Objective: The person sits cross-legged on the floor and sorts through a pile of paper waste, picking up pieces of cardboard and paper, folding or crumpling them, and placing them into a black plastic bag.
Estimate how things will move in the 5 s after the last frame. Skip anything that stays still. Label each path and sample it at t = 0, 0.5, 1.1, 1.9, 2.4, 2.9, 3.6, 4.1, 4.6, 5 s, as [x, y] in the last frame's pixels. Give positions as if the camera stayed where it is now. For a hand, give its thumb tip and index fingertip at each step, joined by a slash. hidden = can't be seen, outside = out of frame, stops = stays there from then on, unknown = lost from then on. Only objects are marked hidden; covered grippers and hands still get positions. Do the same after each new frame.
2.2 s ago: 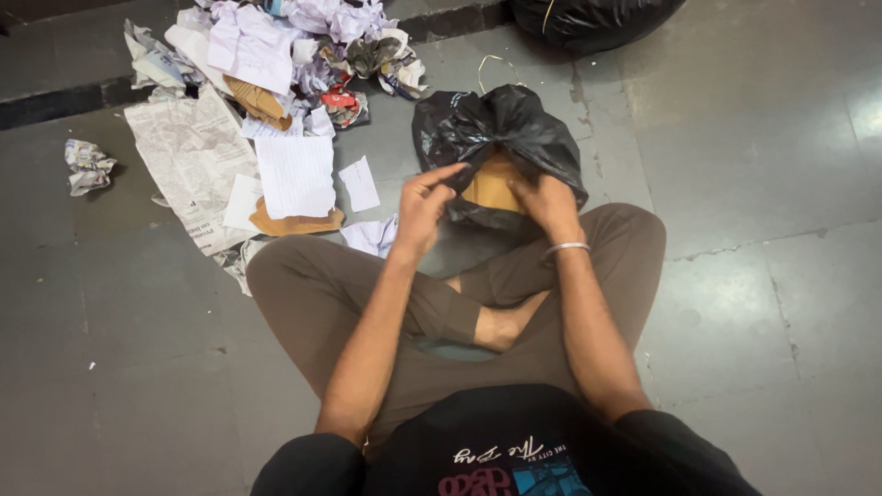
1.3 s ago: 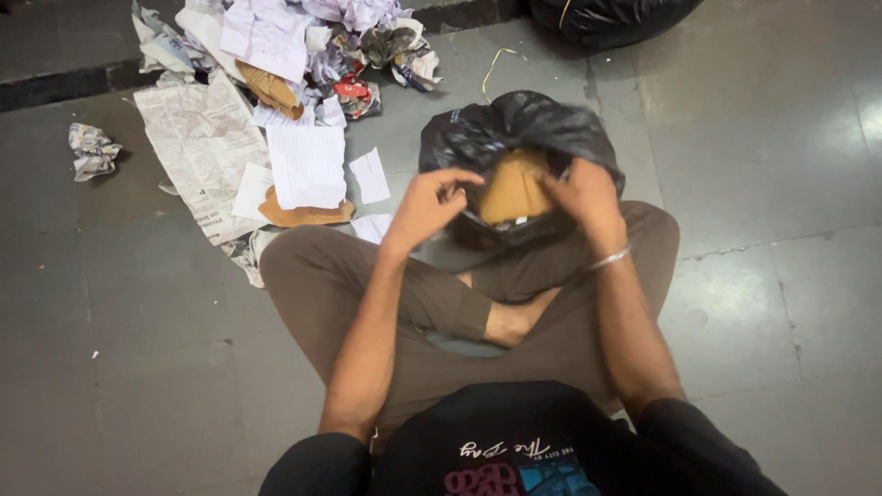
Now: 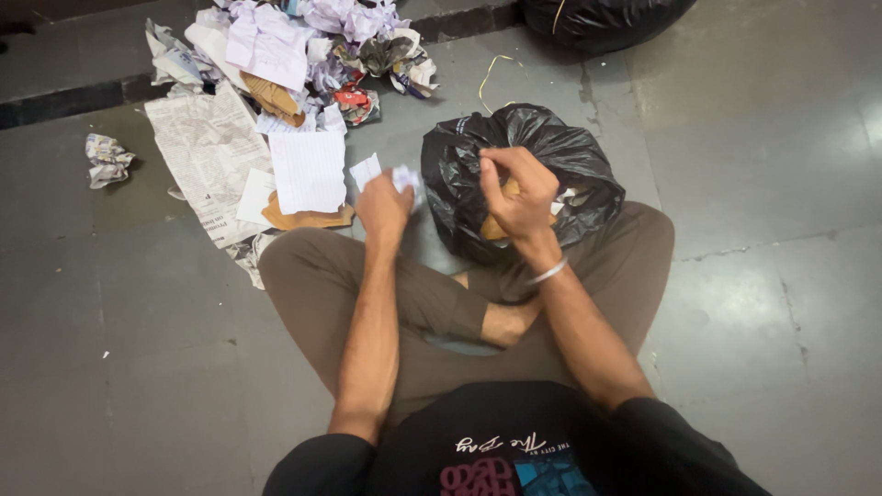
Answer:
black plastic bag: [521, 176] [521, 176] [521, 176] [521, 176] [521, 176] [521, 176] [520, 162] [509, 158] stops
crumpled white paper: [404, 180] [458, 162] [507, 170] [488, 204] [477, 211] [510, 196] [522, 217] [503, 171] hidden hidden
left hand: [408, 189]/[392, 176] [429, 171]/[428, 130] [474, 201]/[468, 157] [517, 238]/[493, 179] [491, 213]/[480, 196] [518, 228]/[489, 158] [482, 211]/[466, 208] [474, 183]/[469, 178] [500, 205]/[504, 194] [485, 198]/[488, 186]
right hand: [484, 160]/[486, 154] [459, 210]/[500, 139] [518, 192]/[512, 144] [507, 207]/[491, 196] [501, 227]/[479, 195] [521, 214]/[519, 170] [531, 221]/[519, 207] [497, 195]/[500, 160] [479, 219]/[474, 210] [468, 204]/[467, 201]

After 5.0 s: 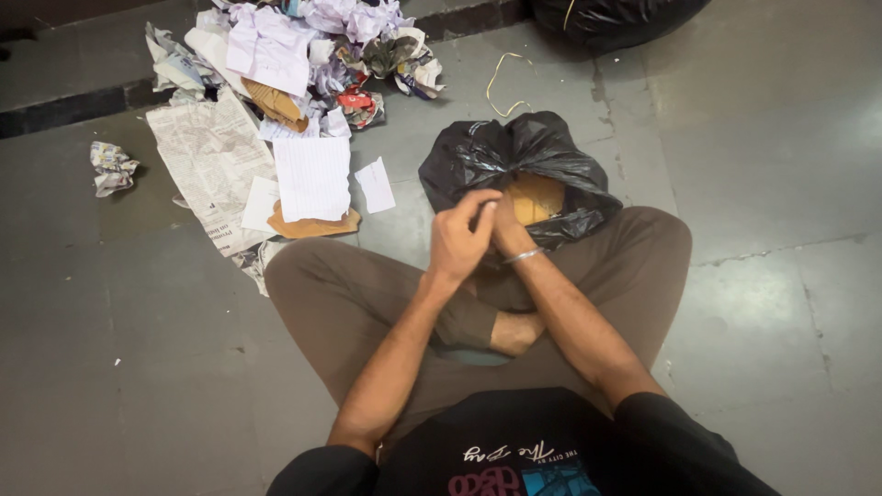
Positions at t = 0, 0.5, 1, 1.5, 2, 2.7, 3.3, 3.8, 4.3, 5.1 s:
black plastic bag: [518, 176] [516, 180] [515, 182] [531, 191] [531, 191] [531, 191] [531, 191] [524, 176] [521, 171] [516, 176]
white lined paper sheet: [313, 179] [313, 179] [313, 179] [310, 176] [307, 165] [494, 189] [546, 236] [539, 259] [519, 205] [497, 223]
left hand: [493, 205]/[496, 194] [466, 191]/[466, 180] [459, 202]/[454, 192] [377, 180]/[334, 157] [338, 166]/[322, 155] [473, 198]/[473, 170] [477, 198]/[470, 182] [470, 200]/[458, 188] [467, 187]/[462, 175] [484, 197]/[482, 187]
right hand: [475, 208]/[474, 205] [467, 207]/[471, 198] [519, 183]/[513, 178] [536, 181]/[531, 172] [538, 182]/[532, 172] [503, 201]/[536, 147] [559, 212]/[544, 209] [542, 228]/[524, 233] [539, 189]/[532, 171] [490, 189]/[510, 166]

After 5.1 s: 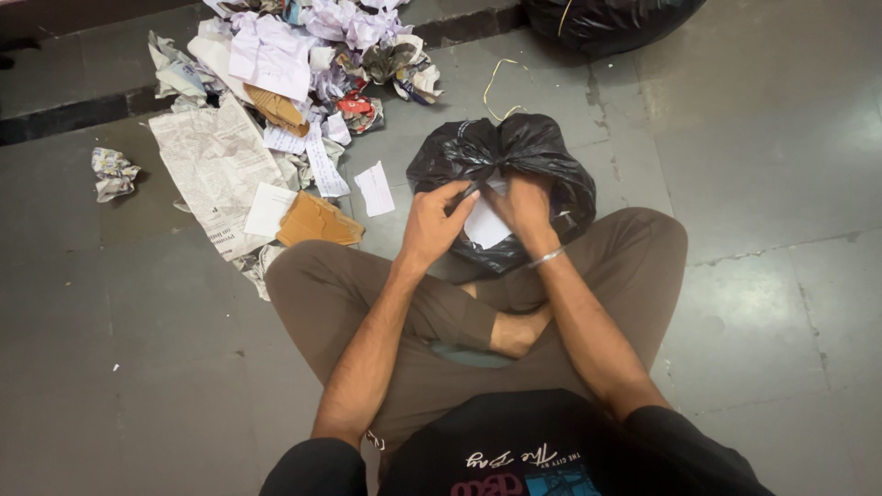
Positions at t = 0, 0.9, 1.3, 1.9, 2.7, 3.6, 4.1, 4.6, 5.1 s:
white lined paper sheet: [487, 220] [474, 229] [472, 232] [501, 222] stops
narrow white paper strip: [324, 164] [324, 164] [324, 164] [324, 164] [314, 142] [511, 169] [576, 161] [491, 227] [499, 217]
left hand: [474, 196]/[473, 187] [468, 202]/[471, 193] [468, 207]/[468, 193] [455, 195]/[448, 184] [333, 168]/[303, 155] [488, 208]/[487, 205] [486, 213]/[481, 184] [467, 197]/[467, 185] [471, 197]/[469, 186]
right hand: [483, 190]/[502, 167] [473, 224]/[475, 196] [475, 203]/[487, 191] [505, 204]/[512, 217] [461, 343]/[461, 346] [507, 202]/[499, 192] [573, 173]/[567, 171] [498, 224]/[498, 222] [510, 191]/[519, 182]

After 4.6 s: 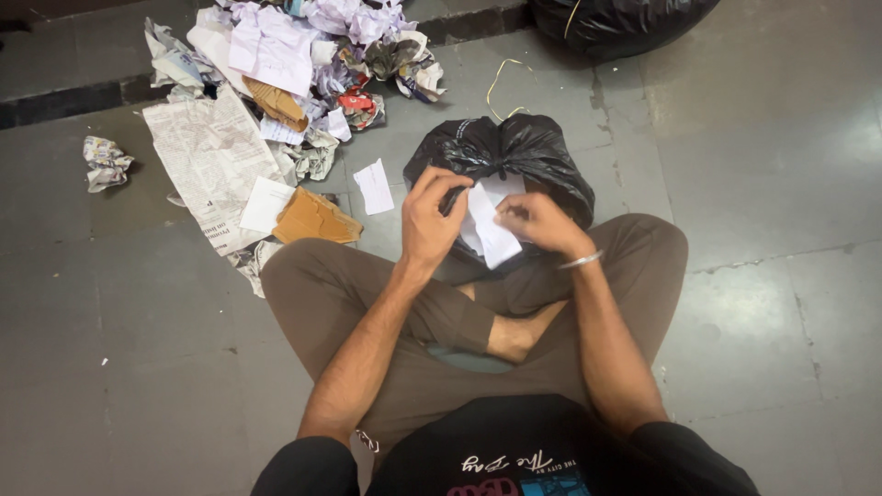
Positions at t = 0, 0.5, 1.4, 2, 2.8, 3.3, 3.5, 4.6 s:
wrinkled lavender-white paper sheet: [273, 48] [273, 48] [273, 48] [273, 48] [273, 48] [263, 46] [297, 29] [510, 195]
left hand: [465, 193]/[467, 181] [470, 193]/[468, 182] [463, 191]/[463, 181] [453, 173]/[452, 166] [338, 127]/[318, 101] [341, 98]/[288, 69] [341, 83]/[292, 50] [480, 210]/[478, 186]
right hand: [496, 221]/[496, 220] [509, 188]/[518, 180] [546, 181]/[557, 181] [510, 189]/[510, 183] [463, 242]/[461, 238] [471, 231]/[465, 227] [476, 224]/[471, 222] [500, 214]/[541, 183]

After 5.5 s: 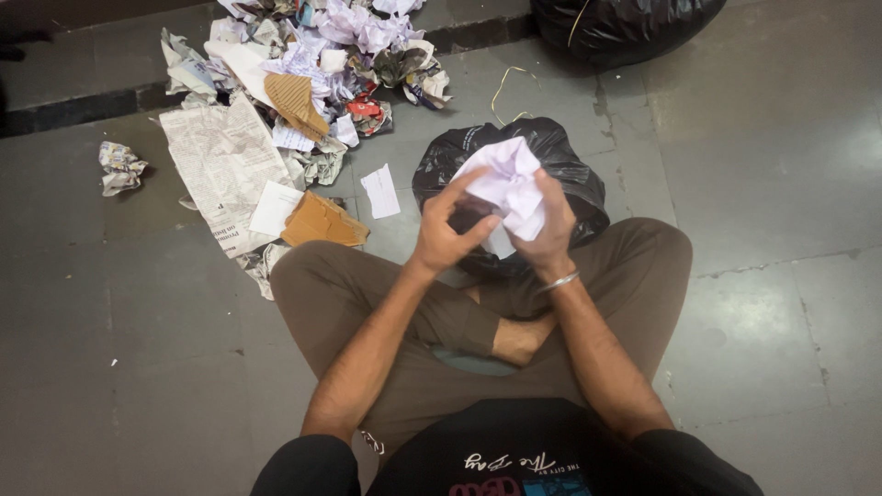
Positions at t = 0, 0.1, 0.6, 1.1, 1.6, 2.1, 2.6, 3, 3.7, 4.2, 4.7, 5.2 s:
black plastic bag: [513, 190] [513, 190] [513, 190] [508, 178] [505, 169] [513, 169] [502, 170] [508, 170] [506, 171] [508, 184] stops
wrinkled lavender-white paper sheet: [506, 183] [518, 177] [558, 162] [548, 246] [520, 181] hidden hidden hidden hidden hidden hidden hidden
left hand: [495, 220]/[485, 173] [502, 230]/[472, 159] [494, 200]/[451, 148] [486, 209]/[480, 194] [487, 200]/[487, 181] [482, 193]/[481, 179] [491, 203]/[492, 186] [493, 203]/[496, 190] [487, 202]/[487, 187] [478, 188]/[468, 162] [352, 115]/[297, 69] [335, 132]/[294, 94]
right hand: [501, 206]/[542, 169] [517, 200]/[553, 161] [569, 182]/[580, 142] [566, 246]/[538, 217] [533, 197]/[530, 170] [550, 194]/[554, 199] [521, 189]/[526, 173] [544, 182]/[547, 164] [538, 189]/[542, 189] [516, 195]/[516, 182] [492, 217]/[496, 199] [521, 198]/[523, 183]

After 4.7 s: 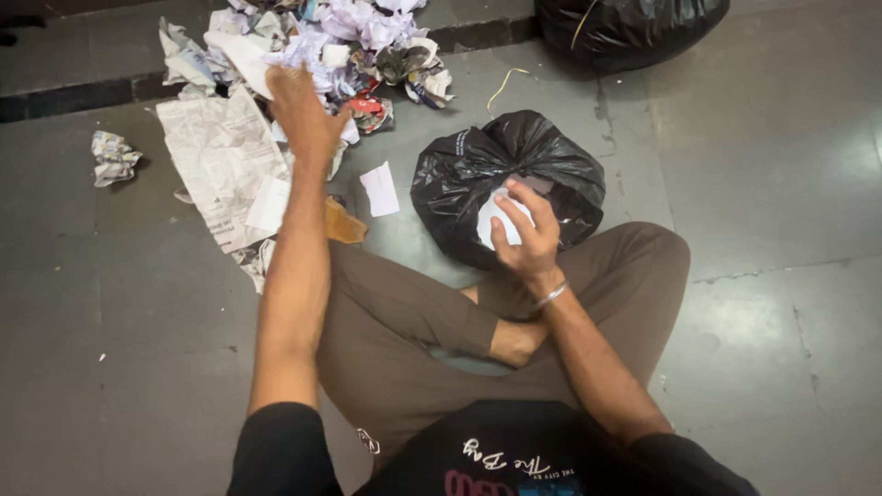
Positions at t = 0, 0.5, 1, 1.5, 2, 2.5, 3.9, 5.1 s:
corrugated brown cardboard piece: [280, 85] [312, 96] [353, 97] [457, 155] [375, 123] hidden [368, 209] [368, 209]
folded off-white paper: [245, 56] [253, 62] [385, 56] [460, 54] [394, 99] [352, 150] stops
crumpled lavender paper: [306, 52] [318, 47] [356, 21] [541, 99] [581, 95] [544, 157] [602, 190] [520, 194]
left hand: [353, 105]/[298, 56] [336, 122]/[294, 81] [377, 105]/[334, 59] [454, 176]/[461, 111] [389, 150]/[361, 96] [406, 123]/[387, 97] [508, 185]/[505, 158] [486, 193]/[479, 175]
right hand: [495, 215]/[499, 197] [525, 196]/[527, 181] [531, 198]/[531, 184] [500, 161]/[584, 90] [560, 114]/[583, 99] [567, 180]/[552, 151] [608, 170]/[600, 173] [517, 209]/[517, 177]

